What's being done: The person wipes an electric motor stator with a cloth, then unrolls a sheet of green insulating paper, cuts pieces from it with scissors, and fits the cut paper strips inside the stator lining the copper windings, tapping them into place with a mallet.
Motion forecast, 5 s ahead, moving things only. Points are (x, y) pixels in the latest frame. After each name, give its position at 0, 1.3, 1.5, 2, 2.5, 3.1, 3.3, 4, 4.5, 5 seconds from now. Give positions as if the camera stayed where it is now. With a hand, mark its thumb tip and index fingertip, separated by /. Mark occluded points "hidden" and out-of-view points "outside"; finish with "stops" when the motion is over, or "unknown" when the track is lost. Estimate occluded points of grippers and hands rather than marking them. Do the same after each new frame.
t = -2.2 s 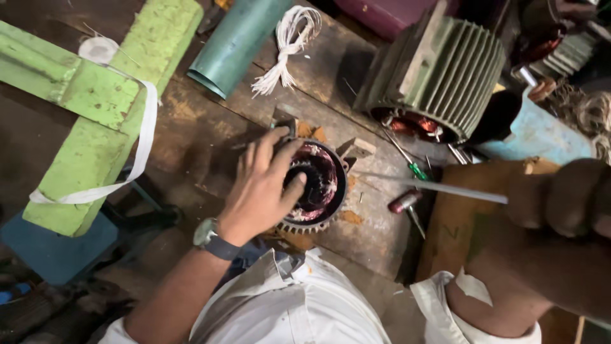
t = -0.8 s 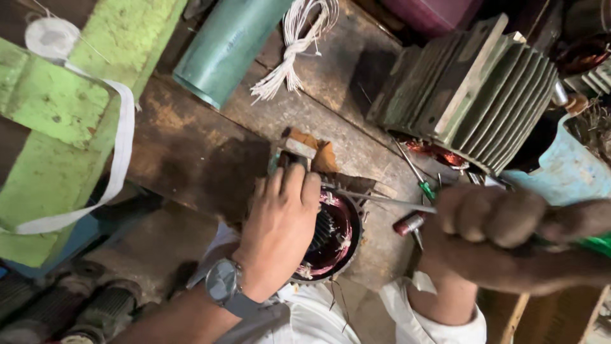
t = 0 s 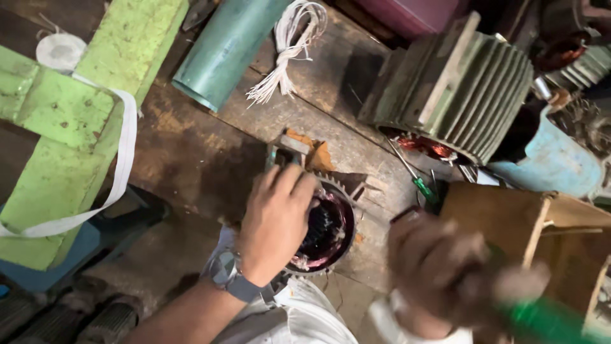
small motor stator with copper windings: (315, 225) (309, 222) (316, 214) (313, 224) (311, 222) (307, 216) (307, 213) (310, 220) stops
long green-handled screwdriver: (444, 272) (387, 251) (290, 246) (401, 283) (438, 276) (540, 309) (459, 236) (376, 204) stops
left hand: (309, 202)/(313, 187) (305, 227)/(289, 191) (307, 226)/(287, 194) (301, 237)/(296, 190) (298, 209)/(305, 183) (307, 194)/(303, 176) (304, 184)/(304, 170) (315, 279)/(333, 259) (265, 223)/(265, 202) (276, 230)/(304, 169)
right hand: (500, 320)/(461, 287) (431, 294)/(362, 247) outside/(287, 318) (472, 335)/(414, 277) (505, 316)/(453, 279) outside/(602, 339) (467, 253)/(487, 249) (353, 261)/(361, 244) (346, 253)/(350, 226) (338, 247)/(341, 194)

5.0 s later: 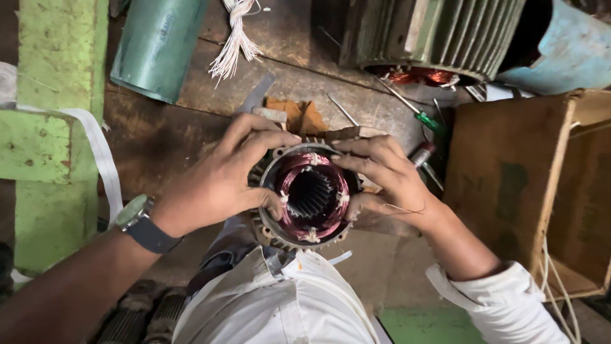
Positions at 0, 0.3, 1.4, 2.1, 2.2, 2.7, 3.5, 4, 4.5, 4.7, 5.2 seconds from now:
rolled sheet of green insulating paper: (159, 43) (159, 43) outside (306, 206) (305, 218) (377, 330) hidden (422, 153) (342, 115) (343, 131) (320, 117)
left hand: (280, 210)/(291, 141) (283, 210)/(296, 149) (187, 90)/(128, 9) (175, 218)/(156, 132) (174, 237)/(157, 145) (251, 294)/(228, 271) (278, 159)/(267, 117) (234, 145)/(233, 102) (215, 163)/(211, 113) (215, 178)/(206, 125) (256, 218)/(244, 162)
right hand: (348, 211)/(338, 155) (349, 214)/(338, 161) (360, 240)/(370, 224) (356, 181)/(380, 141) (326, 184)/(323, 139) (347, 220)/(322, 179) unknown

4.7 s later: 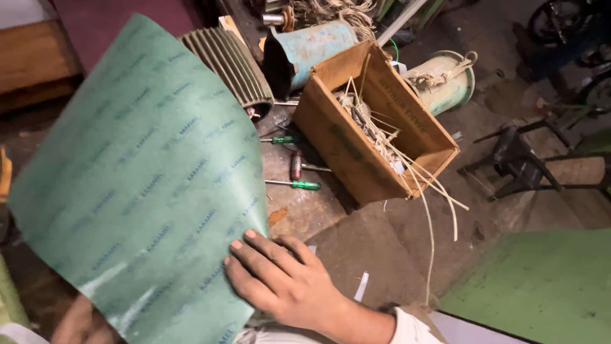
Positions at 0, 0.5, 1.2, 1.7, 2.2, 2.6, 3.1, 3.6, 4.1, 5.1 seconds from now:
rolled sheet of green insulating paper: (148, 191) (159, 193) (174, 218) (175, 214) (175, 221) (179, 224) (182, 222) (181, 213) (186, 208) (187, 214)
cardboard box with wire scraps: (374, 122) (374, 122) (433, 74) (519, 35) outside (380, 14) (339, 63) stops
brass-handled scissors: hidden hidden (363, 164) (363, 164) (363, 164) (363, 164) (363, 164) (340, 161) (330, 288) outside
left hand: (137, 291)/(107, 260) (193, 297)/(157, 264) (220, 290)/(191, 264) (223, 293)/(189, 266) (218, 292)/(185, 269) (228, 295)/(197, 273) (233, 297)/(207, 272) (214, 295)/(171, 285) (222, 287)/(167, 285) (215, 297)/(139, 287)
right hand: (246, 272)/(229, 259) (350, 190)/(371, 152) (429, 120)/(470, 123) (527, 38)/(565, 4) outside (368, 48)/(386, 23) (357, 114)/(353, 105) (346, 141)/(349, 137) (367, 254)/(350, 243) (328, 280)/(332, 277)

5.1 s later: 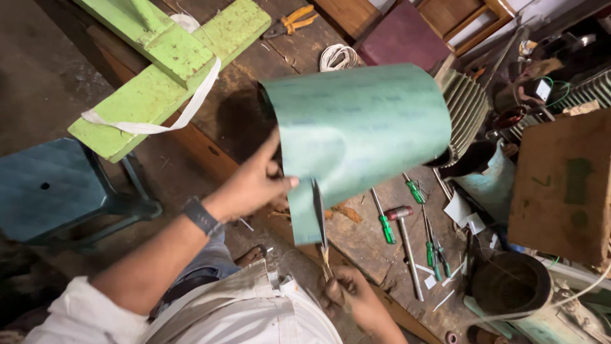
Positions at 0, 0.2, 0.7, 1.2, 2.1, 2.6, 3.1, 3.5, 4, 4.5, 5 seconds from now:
rolled sheet of green insulating paper: (355, 132) (354, 134) (356, 139) (354, 139) (357, 142) (359, 144) (358, 152) (360, 147) (353, 164) (351, 161) (354, 159)
brass-handled scissors: (324, 244) (323, 236) (320, 238) (318, 243) (327, 240) (322, 226) (324, 224) (325, 234) (326, 230) (321, 222) (324, 220)
left hand: (295, 182)/(280, 125) (294, 202)/(282, 140) (287, 183)/(270, 120) (288, 163)/(273, 115) (287, 176)/(274, 116) (294, 204)/(288, 151) (292, 193)/(282, 133) (293, 176)/(289, 129) (295, 178)/(292, 138) (285, 166)/(273, 104) (279, 148)/(279, 102)
right hand: (330, 285)/(326, 293) (331, 272)/(318, 281) (326, 280)/(320, 286) (316, 283)/(320, 287) (334, 280)/(316, 284) (318, 263)/(319, 269) (326, 257)/(311, 260) (315, 276)/(321, 281) (320, 269)/(320, 273) (320, 260)/(319, 263) (321, 256)/(318, 257)

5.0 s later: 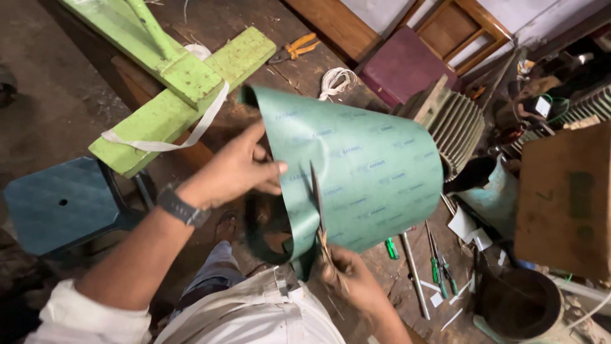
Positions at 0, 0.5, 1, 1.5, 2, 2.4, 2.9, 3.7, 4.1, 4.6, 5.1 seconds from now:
small motor stator with copper windings: hidden hidden hidden (330, 172) (330, 172) (330, 172) (330, 172) (330, 172) (330, 172) (334, 169) (329, 184)
rolled sheet of green insulating paper: (355, 174) (354, 181) (355, 183) (364, 185) (384, 203) (381, 238) (437, 250) (461, 262) stops
brass-handled scissors: (323, 231) (318, 232) (319, 222) (315, 209) (319, 205) (383, 275) (477, 328) (395, 260) stops
strip of green insulating paper: hidden hidden hidden hidden (293, 216) (286, 226) (374, 293) (349, 243) (488, 191) (387, 191) (382, 194)
left hand: (281, 163)/(282, 120) (274, 136)/(274, 116) (273, 151)/(275, 135) (282, 162)/(286, 136) (296, 183)/(301, 171) (284, 213)/(290, 210) (379, 291)/(385, 279) (345, 251)/(347, 247) (299, 187)/(310, 173) (306, 190)/(325, 186) (294, 186)/(312, 185)
right hand: (322, 270)/(320, 271) (314, 264)/(321, 273) (311, 256)/(315, 265) (312, 237)/(317, 250) (315, 231)/(317, 242) (358, 289)/(362, 297) (436, 314)/(428, 321) (369, 284)/(371, 268) (429, 275)/(425, 250) (360, 230)/(358, 214) (353, 230)/(347, 210)

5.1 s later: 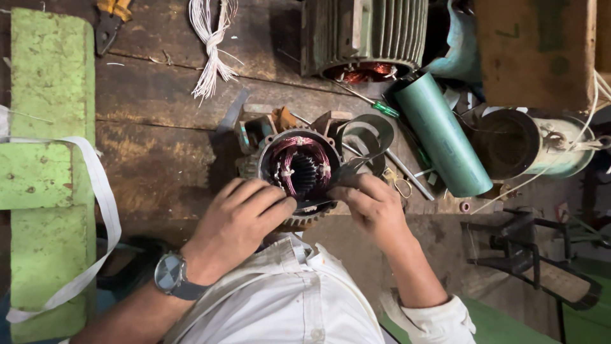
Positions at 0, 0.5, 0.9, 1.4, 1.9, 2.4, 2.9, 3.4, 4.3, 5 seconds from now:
strip of green insulating paper: (361, 158) (360, 162) (360, 168) (361, 170) (361, 169) (365, 164) (369, 160) (365, 163) (446, 191) (468, 165)
left hand: (272, 219)/(288, 203) (266, 208)/(282, 193) (265, 206)/(277, 193) (263, 243)/(276, 218) (286, 237)/(298, 218) (299, 232)/(311, 215) (298, 232)/(311, 213) (293, 232)/(308, 211) (388, 217)/(410, 200) (399, 199)/(389, 190)
right hand: (348, 200)/(333, 191) (343, 214)/(326, 196) (337, 220)/(325, 203) (335, 231)/(321, 206) (362, 197)/(362, 196) (362, 211)/(359, 193) (369, 204)/(362, 197) (362, 190)/(364, 191) (408, 204)/(404, 201) (472, 170)/(432, 170)

